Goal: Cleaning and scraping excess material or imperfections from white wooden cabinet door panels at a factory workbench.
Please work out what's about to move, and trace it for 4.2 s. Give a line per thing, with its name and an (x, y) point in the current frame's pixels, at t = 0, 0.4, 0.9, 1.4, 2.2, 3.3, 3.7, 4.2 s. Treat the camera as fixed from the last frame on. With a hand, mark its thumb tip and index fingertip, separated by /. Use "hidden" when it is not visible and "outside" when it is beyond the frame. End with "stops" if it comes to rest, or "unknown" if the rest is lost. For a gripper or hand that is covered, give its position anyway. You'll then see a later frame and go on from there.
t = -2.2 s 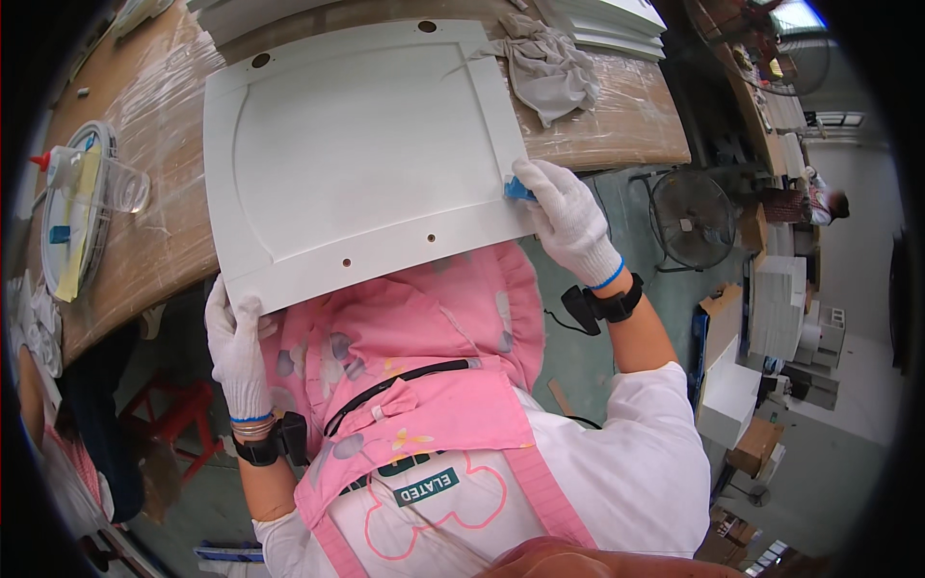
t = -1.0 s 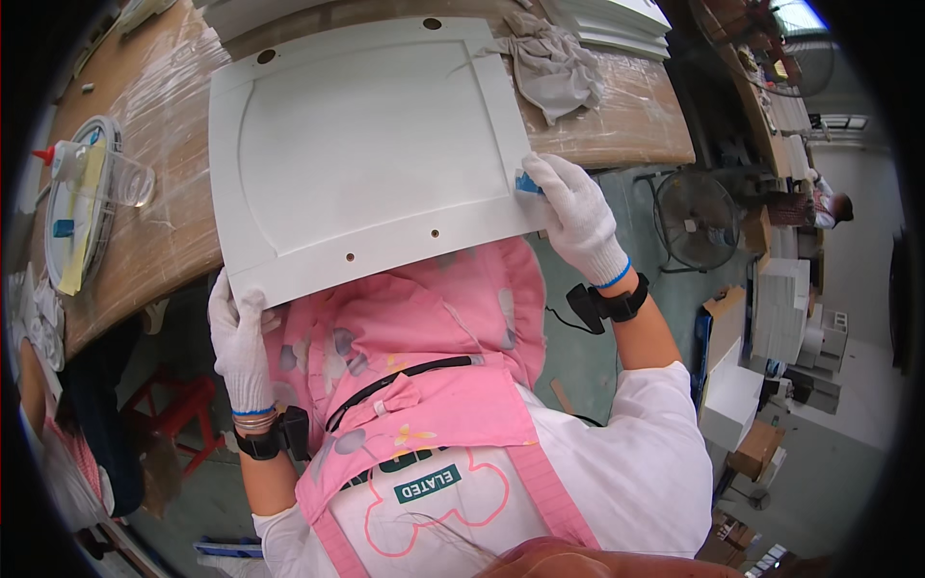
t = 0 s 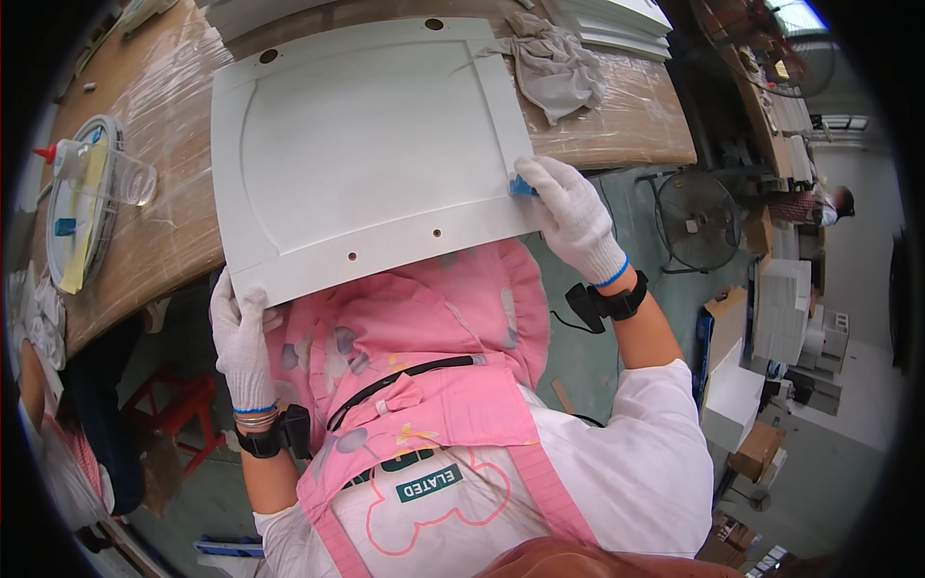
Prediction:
white cabinet door panel: (371, 150) (372, 151) (372, 149) (366, 148) (369, 129) (366, 136) (368, 129) (357, 174)
blue and white filler block: (523, 185) (522, 187) (535, 165) (477, 173) (212, 239) (79, 249) stops
left hand: (252, 281)/(237, 264) (252, 281)/(237, 264) (252, 280)/(238, 263) (251, 281)/(236, 265) (229, 257)/(208, 225) (138, 283)/(141, 283) (245, 263)/(260, 255) (251, 317)/(265, 306)
right hand: (542, 199)/(524, 164) (543, 199)/(525, 160) (553, 165)/(533, 148) (493, 178)/(469, 167) (315, 244)/(305, 288) (569, 176)/(562, 188) (534, 188)/(528, 197) (496, 72)/(490, 86)

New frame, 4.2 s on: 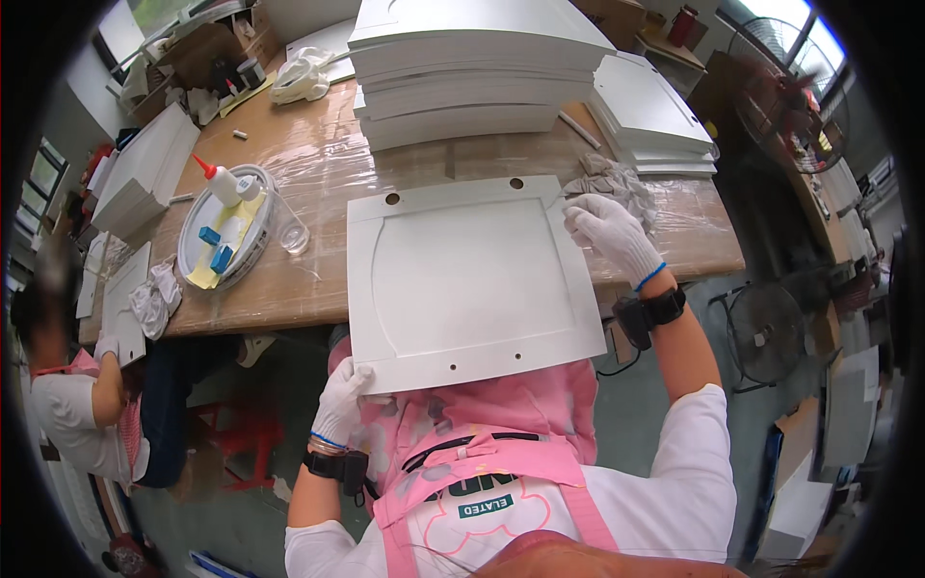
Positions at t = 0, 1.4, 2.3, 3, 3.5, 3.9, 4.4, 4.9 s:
metal scraper blade: hidden (396, 180) (397, 262) (396, 267) (392, 274) (392, 270) (389, 268) (386, 284)
left hand: (365, 363)/(375, 362) (389, 371)/(409, 357) (381, 366)/(407, 359) (381, 370)/(408, 359) (383, 369)/(405, 359) stops
right hand: (571, 209)/(568, 220) (411, 191)/(417, 191) (410, 260)/(401, 254) (409, 267)/(398, 258) (407, 274)/(397, 267) (408, 273)/(396, 266) (404, 274)/(392, 265) (393, 287)/(393, 285)

